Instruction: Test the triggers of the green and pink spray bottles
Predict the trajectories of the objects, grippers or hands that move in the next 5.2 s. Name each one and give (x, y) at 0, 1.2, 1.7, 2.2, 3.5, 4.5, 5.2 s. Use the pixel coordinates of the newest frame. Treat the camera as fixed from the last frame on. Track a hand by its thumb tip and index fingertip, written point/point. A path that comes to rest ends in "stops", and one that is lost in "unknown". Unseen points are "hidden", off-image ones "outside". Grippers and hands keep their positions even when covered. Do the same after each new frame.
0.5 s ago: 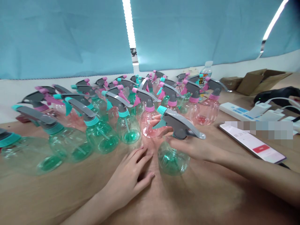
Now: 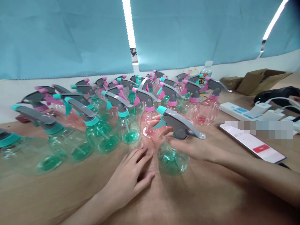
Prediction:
green spray bottle with grey trigger head: (174, 148) (175, 148) (177, 149) (175, 149) (119, 186) outside outside
green spray bottle with grey trigger head: (27, 153) (27, 153) (27, 153) (27, 153) (27, 153) (27, 153) (28, 161)
left hand: (151, 173)/(154, 154) (151, 173)/(154, 155) (151, 172)/(153, 155) (151, 172)/(154, 154) (130, 207)/(120, 167) outside outside
right hand: (165, 137)/(154, 125) (168, 139)/(163, 132) (170, 139)/(169, 139) (165, 138)/(155, 129) (90, 183)/(86, 155) outside outside/(14, 134)

